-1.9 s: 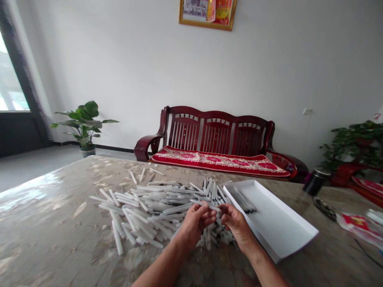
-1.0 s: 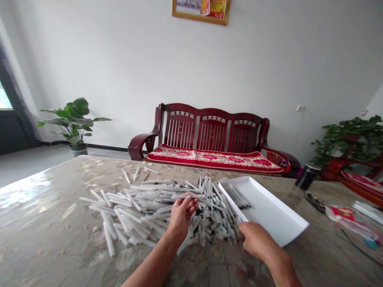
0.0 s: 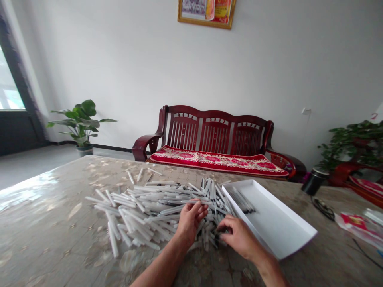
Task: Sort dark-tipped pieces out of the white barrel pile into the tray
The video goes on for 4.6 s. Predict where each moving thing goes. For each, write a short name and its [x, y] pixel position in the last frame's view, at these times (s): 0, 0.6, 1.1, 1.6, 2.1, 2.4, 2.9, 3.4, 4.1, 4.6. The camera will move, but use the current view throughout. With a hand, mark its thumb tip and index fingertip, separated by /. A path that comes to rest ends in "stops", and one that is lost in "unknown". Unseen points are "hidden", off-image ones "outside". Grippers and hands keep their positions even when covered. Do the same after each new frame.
left hand: [202, 201]/[198, 201] [203, 201]/[199, 202] [205, 202]/[200, 203] [205, 202]/[200, 203] [204, 202]/[199, 203] [204, 203]/[199, 203] [205, 202]/[199, 204] [206, 204]/[202, 205] stops
right hand: [225, 236]/[217, 233] [222, 232]/[215, 236] [225, 213]/[221, 214] [222, 223]/[215, 225] [222, 223]/[215, 227] [222, 221]/[216, 224] [221, 221]/[217, 224] [219, 212]/[219, 211] [220, 212]/[218, 207] [221, 205]/[216, 198]

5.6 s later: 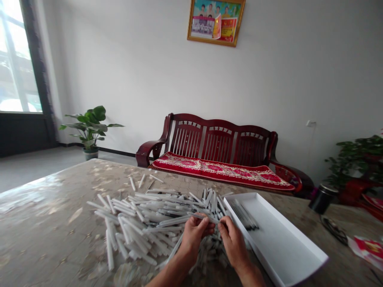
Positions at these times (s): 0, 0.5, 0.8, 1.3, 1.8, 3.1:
translucent white pen barrel: [203, 216] [204, 217] [204, 216] [206, 239] [199, 211] [204, 217]
left hand: [211, 218]/[206, 219] [212, 219]/[207, 220] [213, 218]/[209, 221] [215, 222]/[216, 236] [205, 213]/[202, 212] [209, 216]/[205, 216]
right hand: [220, 222]/[219, 228] [223, 218]/[221, 232] [221, 218]/[221, 231] [223, 220]/[221, 230] [228, 248]/[226, 251] [223, 229]/[215, 224]

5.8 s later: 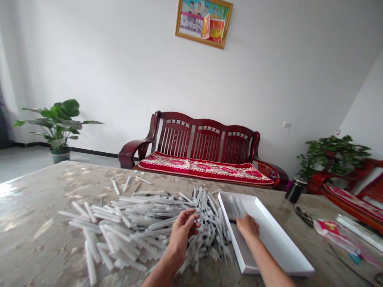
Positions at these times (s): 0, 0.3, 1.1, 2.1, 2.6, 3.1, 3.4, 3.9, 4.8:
translucent white pen barrel: hidden hidden hidden [202, 209] [190, 213] [183, 207] [184, 208] [186, 213] [201, 224]
thin black pen refill: hidden hidden hidden hidden [223, 216] [223, 214] [215, 213] [214, 218] [207, 222]
left hand: [197, 215]/[194, 212] [199, 216]/[196, 215] [200, 218]/[197, 219] [197, 215]/[194, 217] [191, 212]/[190, 216] [186, 206]/[183, 205] [191, 211]/[192, 206] [193, 217]/[198, 210] [205, 235]/[209, 219]
right hand: [240, 216]/[240, 214] [227, 217]/[224, 215] [227, 223]/[223, 219] [222, 222]/[222, 222] [225, 221]/[223, 227] [235, 220]/[234, 230] [235, 222]/[237, 234] [234, 222]/[238, 235] [210, 232]/[207, 228]

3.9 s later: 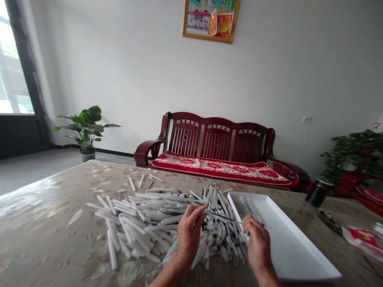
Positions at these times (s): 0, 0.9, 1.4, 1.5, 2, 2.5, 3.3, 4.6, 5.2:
translucent white pen barrel: [196, 210] [211, 222] [214, 219] [216, 218] [198, 212] [199, 212] [203, 214] stops
left hand: [203, 214]/[208, 208] [215, 233]/[220, 217] [215, 224]/[217, 223] [215, 220]/[216, 219] [202, 209]/[199, 211] [204, 211]/[202, 213] [208, 213]/[204, 213] [209, 214]/[206, 214] [212, 215]/[208, 216]
right hand: [247, 222]/[250, 236] [220, 230]/[217, 226] [232, 217]/[231, 214] [227, 220]/[225, 217] [230, 241]/[224, 244] [229, 243]/[225, 245] [220, 219]/[218, 217] [220, 215]/[217, 223] [220, 215]/[219, 225]

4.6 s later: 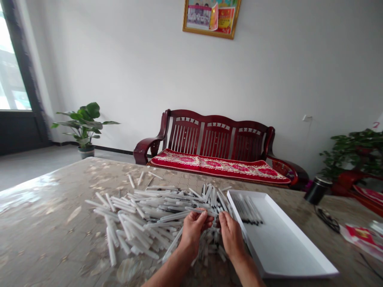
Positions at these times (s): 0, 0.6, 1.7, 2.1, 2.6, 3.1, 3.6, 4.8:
translucent pen cap with dark clip: hidden hidden hidden hidden [219, 221] [227, 212] [226, 212] [224, 217]
left hand: [209, 211]/[206, 212] [211, 213]/[207, 214] [213, 214]/[209, 215] [210, 209]/[215, 224] [204, 205]/[201, 206] [205, 209]/[202, 208] [206, 209]/[203, 209] [212, 214]/[209, 212]

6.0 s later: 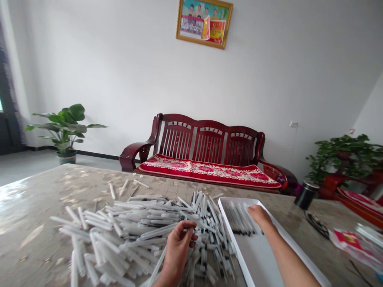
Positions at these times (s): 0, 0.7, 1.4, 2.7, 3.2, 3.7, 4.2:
translucent white pen barrel: hidden hidden [191, 231] [178, 222] [178, 221] [179, 222] [191, 228]
thin black pen refill: hidden hidden hidden [230, 238] [222, 228] [213, 232] [205, 232]
left hand: [197, 226]/[195, 227] [193, 225]/[192, 225] [198, 229]/[198, 230] [181, 216]/[180, 222] [178, 216]/[177, 222] [179, 217]/[178, 222] [194, 221]/[193, 226]
right hand: [248, 208]/[252, 212] [243, 209]/[238, 207] [215, 225]/[214, 228] [236, 238]/[235, 248] [237, 237]/[234, 234] [229, 240]/[226, 239] [208, 233]/[210, 238]

